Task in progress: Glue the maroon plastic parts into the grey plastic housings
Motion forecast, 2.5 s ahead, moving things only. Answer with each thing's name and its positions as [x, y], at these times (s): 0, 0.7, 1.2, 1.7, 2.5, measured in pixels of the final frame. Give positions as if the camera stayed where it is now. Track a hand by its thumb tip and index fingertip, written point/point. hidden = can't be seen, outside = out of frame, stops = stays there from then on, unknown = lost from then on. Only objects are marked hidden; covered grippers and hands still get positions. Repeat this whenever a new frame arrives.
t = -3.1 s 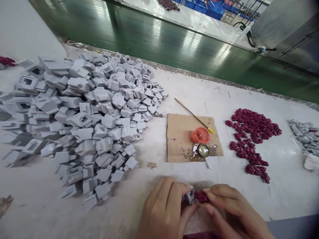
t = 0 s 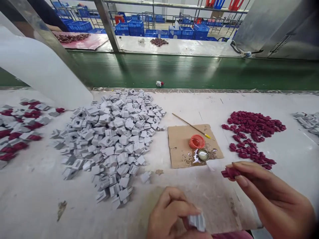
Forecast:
grey plastic housing: [197, 221] [184, 209] [187, 205] [191, 201] [191, 202]
maroon plastic part: [230, 173] [216, 162] [205, 153] [213, 159] [198, 201]
left hand: [210, 238]/[197, 213] [195, 221]/[191, 196] unknown
right hand: [235, 176]/[233, 168] [220, 167]/[219, 159] [211, 156]/[205, 153] [220, 164]/[216, 157] [204, 206]/[203, 204]

